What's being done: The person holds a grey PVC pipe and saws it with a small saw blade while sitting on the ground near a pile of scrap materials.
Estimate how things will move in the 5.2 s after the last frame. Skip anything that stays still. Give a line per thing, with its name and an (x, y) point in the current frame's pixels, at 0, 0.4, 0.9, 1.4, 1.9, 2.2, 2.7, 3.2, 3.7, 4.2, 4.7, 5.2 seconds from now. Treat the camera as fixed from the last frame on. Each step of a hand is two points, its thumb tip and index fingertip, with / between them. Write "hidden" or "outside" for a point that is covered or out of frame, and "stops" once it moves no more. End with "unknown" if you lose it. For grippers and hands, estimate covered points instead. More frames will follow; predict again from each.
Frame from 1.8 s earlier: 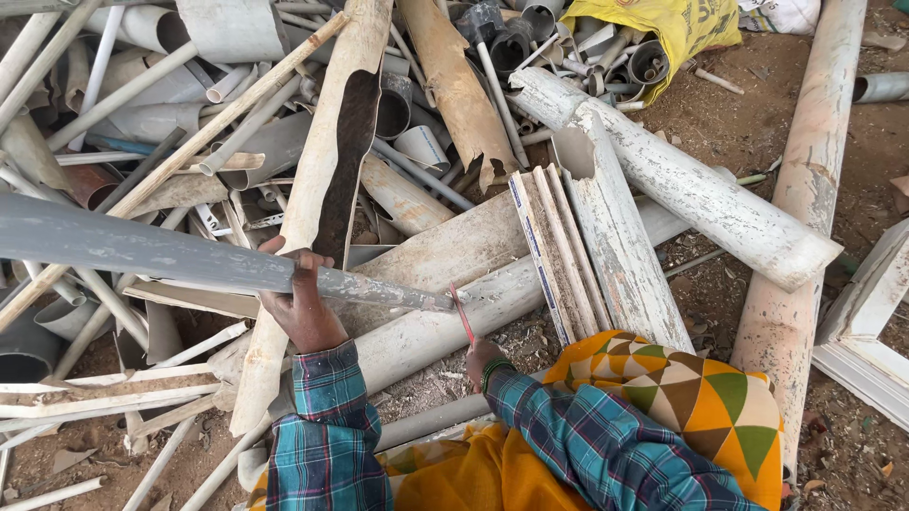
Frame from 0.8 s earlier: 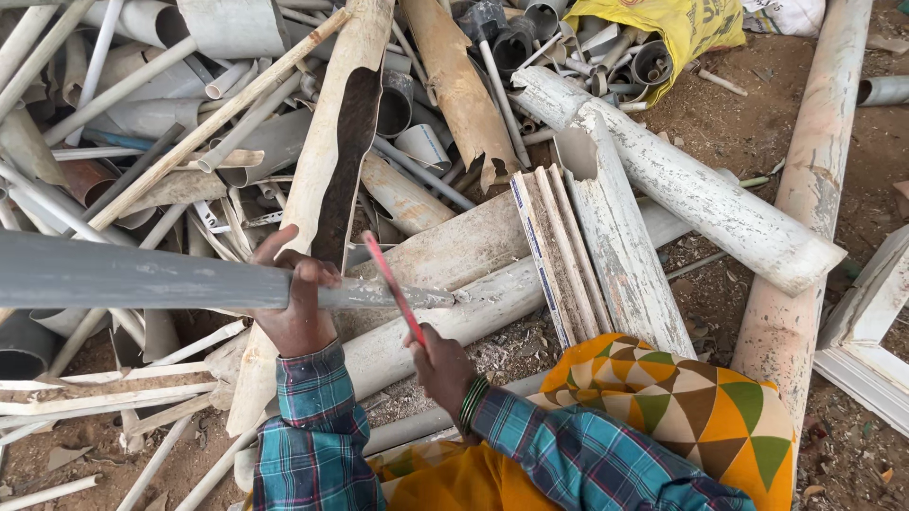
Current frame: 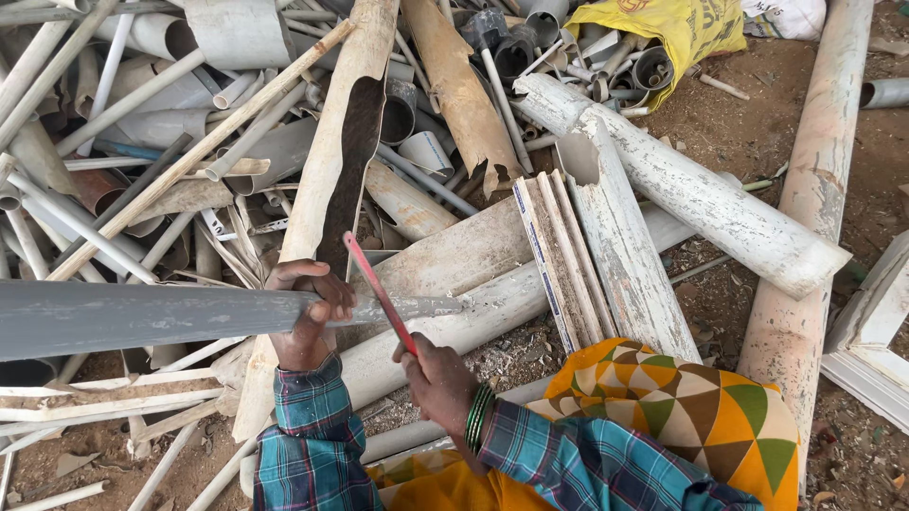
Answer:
long grey PVC pipe: (199, 312) (192, 320) (197, 323) (183, 315) (183, 327) (194, 328) (188, 322) (196, 318) (184, 317) (174, 330) (174, 331) (185, 332)
small red saw blade: (395, 319) (387, 317) (384, 315) (419, 325) (437, 322) (427, 335) (466, 334) (428, 334) (443, 342) (428, 331) (447, 329) (422, 335)
left hand: (324, 301)/(320, 266) (333, 316)/(335, 277) (333, 315)/(332, 276) (305, 272)/(288, 262) (260, 280)/(257, 277) (235, 281)/(235, 283) (218, 282)/(219, 280) (235, 280)/(226, 269) (204, 276)/(202, 276) (206, 281)/(207, 286) (186, 288)/(188, 294) (194, 293)/(188, 298)
right hand: (410, 363)/(406, 366) (410, 364)/(403, 371) (402, 358)/(397, 361) (418, 347)/(419, 348) (437, 345)/(436, 352) (427, 354)/(427, 362) (453, 359)/(455, 367) (430, 358)/(429, 364) (438, 356)/(438, 356) (430, 355)/(433, 353) (446, 344)/(446, 355) (428, 361)/(436, 359)

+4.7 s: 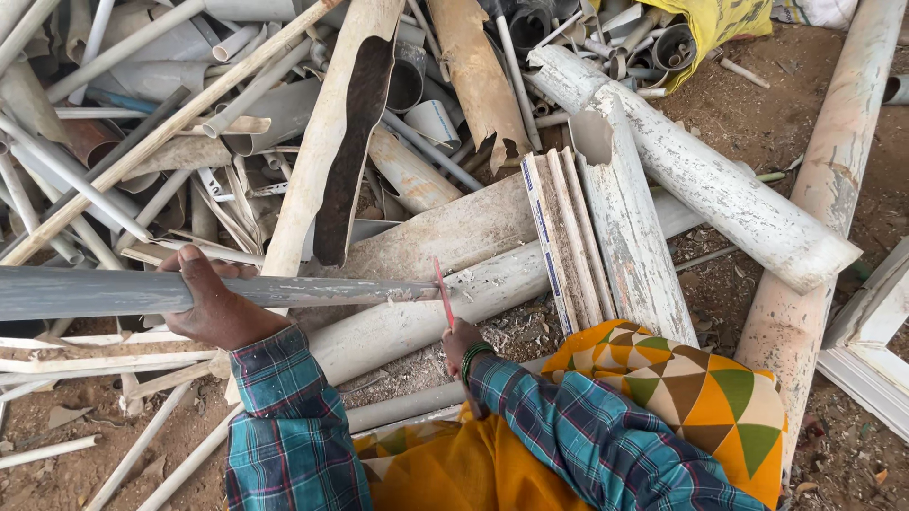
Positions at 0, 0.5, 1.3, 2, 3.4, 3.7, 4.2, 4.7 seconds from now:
long grey PVC pipe: (173, 292) (185, 294) (176, 264) (183, 264) (180, 259) (177, 255) (155, 229) (176, 267)
small red saw blade: (447, 309) (422, 315) (384, 312) (428, 303) (415, 306) (427, 301) (420, 305) (382, 308)
left hand: (186, 250)/(189, 257) (195, 255)/(189, 260) (253, 233)/(238, 225) (301, 264)/(291, 223) (282, 224)/(263, 222) (280, 227)/(249, 224) (348, 229)/(330, 230) (309, 236)/(305, 259)
right hand: (445, 324)/(445, 335) (426, 341)/(434, 338) (391, 348)/(385, 354) (417, 316)/(408, 328) (412, 318)/(417, 342) (422, 310)/(424, 329) (420, 329)/(422, 338) (391, 339)/(395, 348)

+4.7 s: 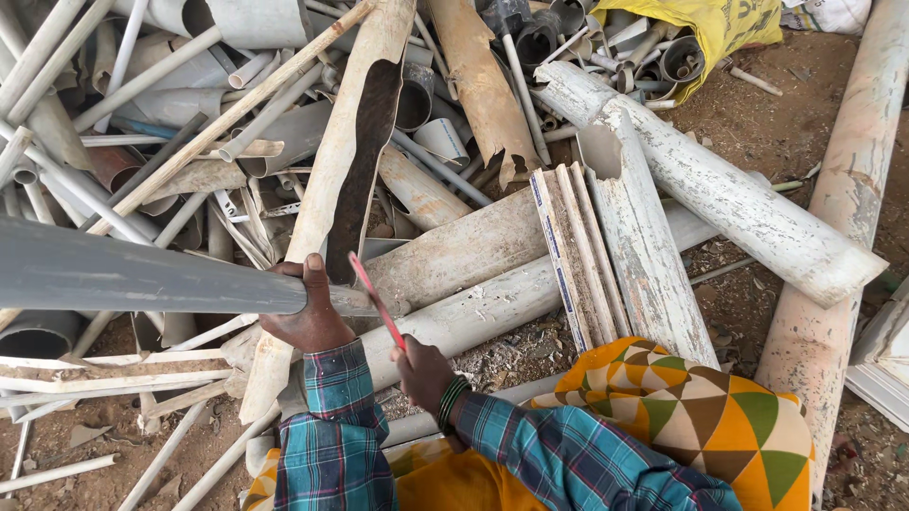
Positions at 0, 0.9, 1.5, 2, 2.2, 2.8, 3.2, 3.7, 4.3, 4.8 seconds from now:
long grey PVC pipe: (185, 282) (132, 324) (134, 317) (130, 325) (129, 327) (98, 362) (94, 344) (85, 344) (83, 345) (74, 337)
small red saw blade: (388, 319) (345, 320) (346, 322) (376, 325) (355, 312) (298, 333) (330, 321) (308, 328) (389, 325) (414, 316)
left hand: (314, 250)/(310, 273) (241, 275)/(228, 286) (246, 275)/(224, 281) (250, 273)/(230, 280) (225, 276)/(214, 290) (195, 302)/(184, 312) (207, 291)/(194, 303) (215, 291)/(202, 301) (218, 285)/(206, 297) (224, 286)/(211, 293)
right hand: (398, 350)/(402, 359) (363, 355)/(367, 357) (363, 354)/(365, 355) (385, 349)/(386, 351) (369, 346)/(369, 352) (337, 357)/(339, 355) (350, 352)/(356, 357) (342, 358)/(347, 358) (394, 344)/(395, 342) (401, 337)/(403, 346)

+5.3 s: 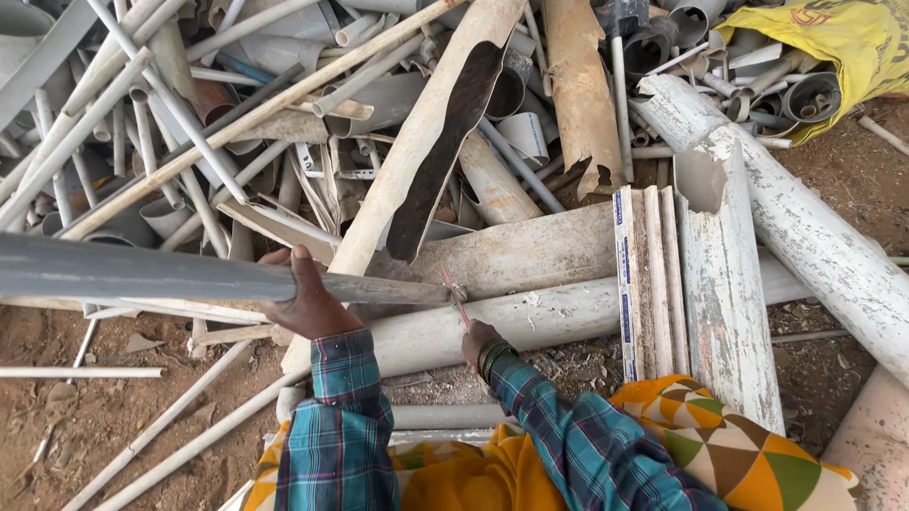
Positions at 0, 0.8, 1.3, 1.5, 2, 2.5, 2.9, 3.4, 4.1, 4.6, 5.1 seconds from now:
long grey PVC pipe: (199, 277) (202, 275) (201, 267) (200, 268) (208, 270) (214, 267) (208, 270) (217, 291) (206, 269) (203, 246) (211, 270)
small red saw blade: (460, 308) (424, 301) (432, 301) (435, 307) (435, 308) (433, 311) (457, 323) (413, 303) (457, 317) (465, 310) (480, 323)
left hand: (300, 252)/(288, 258) (341, 253)/(328, 261) (348, 261)/(331, 256) (350, 269)/(330, 257) (336, 269)/(318, 251) (336, 259)/(316, 249) (329, 248)/(316, 251) (305, 257)/(293, 265) (324, 246)/(303, 251) (327, 250)/(304, 244) (318, 243)/(324, 262)
right hand: (453, 332)/(451, 336) (426, 330)/(427, 328) (431, 323)/(434, 327) (430, 321)/(426, 333) (432, 323)/(429, 335) (429, 329)/(425, 340) (445, 331)/(439, 342) (419, 336)/(416, 336) (453, 334)/(453, 335) (458, 325)/(457, 332) (468, 338)/(467, 341)

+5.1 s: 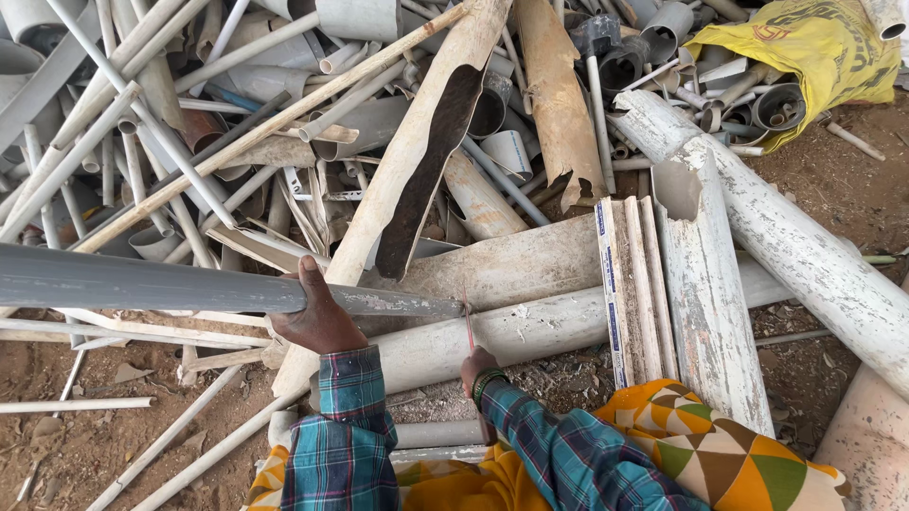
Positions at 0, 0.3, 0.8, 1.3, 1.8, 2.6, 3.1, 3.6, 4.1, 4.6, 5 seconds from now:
long grey PVC pipe: (199, 288) (202, 269) (208, 249) (203, 254) (205, 267) (206, 221) (207, 227) (210, 237) (212, 225) (205, 255) (205, 258)
small red saw blade: (470, 332) (392, 302) (399, 309) (426, 313) (446, 324) (382, 295) (402, 292) (396, 294) (409, 304) (410, 306) (400, 298)
left hand: (306, 258)/(313, 277) (329, 256)/(332, 271) (303, 284)/(324, 263) (310, 256)/(299, 255) (302, 259)/(283, 260) (352, 261)/(340, 242) (378, 256)/(360, 264) (363, 253)/(347, 257) (374, 249)/(364, 263) (337, 250)/(332, 267) (336, 251)/(326, 270)
right hand: (459, 348)/(458, 351) (400, 345)/(398, 338) (406, 347)/(407, 341) (429, 338)/(427, 337) (442, 338)/(442, 339) (399, 340)/(394, 346) (411, 332)/(403, 341) (410, 337)/(404, 340) (409, 342)/(402, 346) (410, 342)/(411, 343) (410, 333)/(406, 342)

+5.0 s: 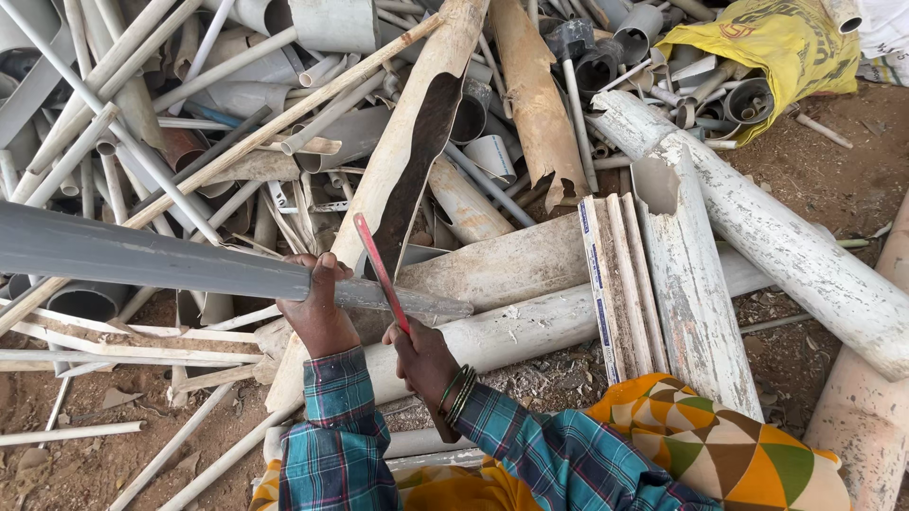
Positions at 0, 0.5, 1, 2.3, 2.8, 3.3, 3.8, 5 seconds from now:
long grey PVC pipe: (199, 267) (204, 271) (213, 266) (213, 280) (220, 292) (222, 320) (213, 303) (221, 285)
small red saw blade: (393, 301) (391, 304) (408, 292) (468, 328) (464, 330) (441, 324) (456, 317) (386, 302)
left hand: (327, 255)/(318, 274) (342, 265)/(331, 260) (355, 260)/(335, 247) (350, 268)/(330, 253) (306, 260)/(287, 264) (269, 284)/(257, 291) (295, 270)/(281, 273) (320, 263)/(285, 273)
right hand: (405, 334)/(401, 344) (398, 347)/(394, 356) (412, 327)/(407, 338) (458, 333)/(456, 340) (457, 340)/(458, 348) (432, 331)/(434, 344) (445, 324)/(441, 340) (403, 335)/(404, 337)

